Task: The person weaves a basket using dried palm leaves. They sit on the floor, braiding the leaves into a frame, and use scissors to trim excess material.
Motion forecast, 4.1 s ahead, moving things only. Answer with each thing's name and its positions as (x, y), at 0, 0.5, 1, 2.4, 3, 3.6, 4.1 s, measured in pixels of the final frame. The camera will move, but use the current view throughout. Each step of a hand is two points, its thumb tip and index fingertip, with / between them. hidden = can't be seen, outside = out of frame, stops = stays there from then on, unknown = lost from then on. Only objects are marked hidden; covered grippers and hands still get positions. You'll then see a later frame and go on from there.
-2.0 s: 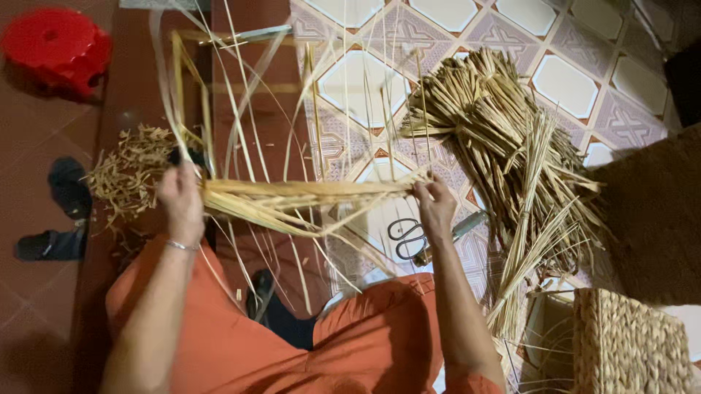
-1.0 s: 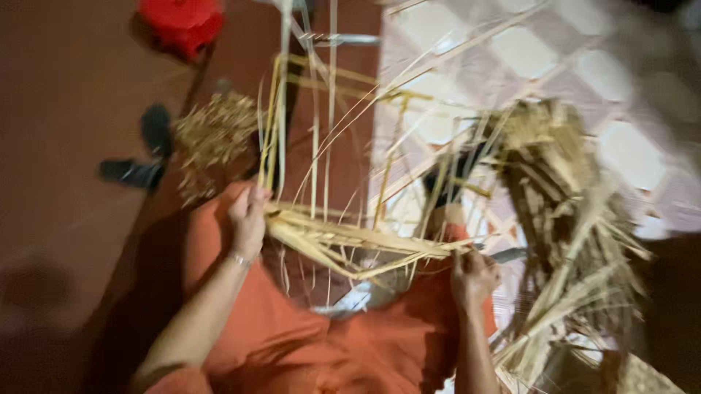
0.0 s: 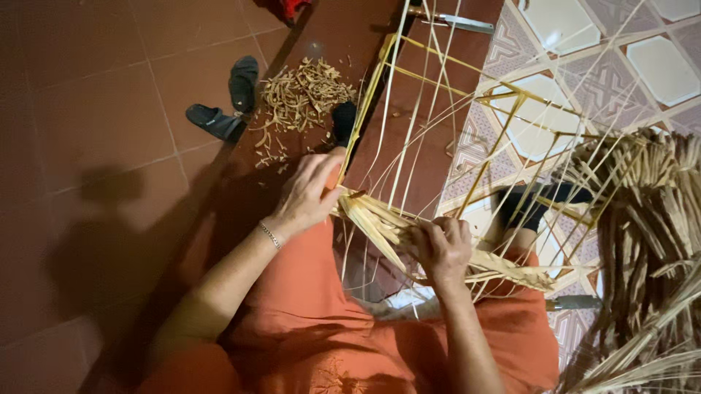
left hand: (345, 192)/(343, 160) (352, 191)/(349, 182) (355, 194)/(357, 194) (360, 200)/(356, 199) (362, 194)/(371, 182) (362, 215)/(376, 199) (366, 215)/(374, 204)
right hand: (415, 227)/(423, 223) (409, 245)/(414, 243) (389, 254)/(397, 249) (390, 216)/(407, 208) (379, 250)/(404, 226) (407, 230)/(405, 211) (395, 205)/(392, 196)

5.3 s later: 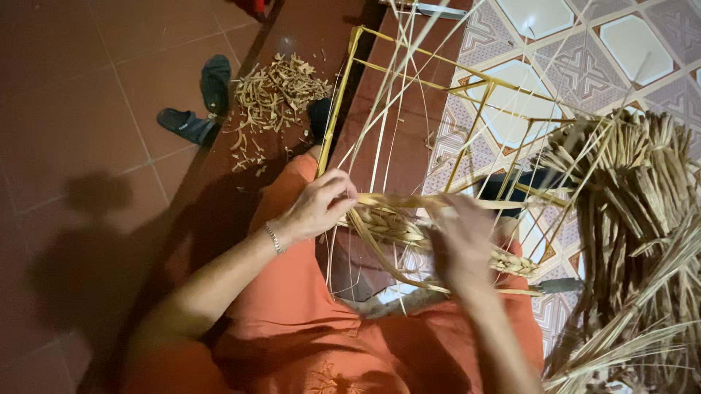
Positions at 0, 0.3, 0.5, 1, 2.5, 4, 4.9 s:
yellow wire basket frame with braided palm leaves: (433, 167) (431, 168) (432, 167) (431, 169) (419, 160) (423, 166) (424, 169)
left hand: (354, 200)/(351, 196) (344, 210)/(344, 206) (344, 211)/(346, 205) (357, 192)/(352, 190) (309, 188)/(304, 176) (368, 202)/(370, 199) (361, 190)/(358, 175)
right hand: (439, 228)/(443, 212) (363, 207)/(376, 202) (361, 212)/(378, 206) (357, 217)/(372, 218) (481, 234)/(496, 243) (415, 211)/(422, 214) (391, 229)/(396, 226)

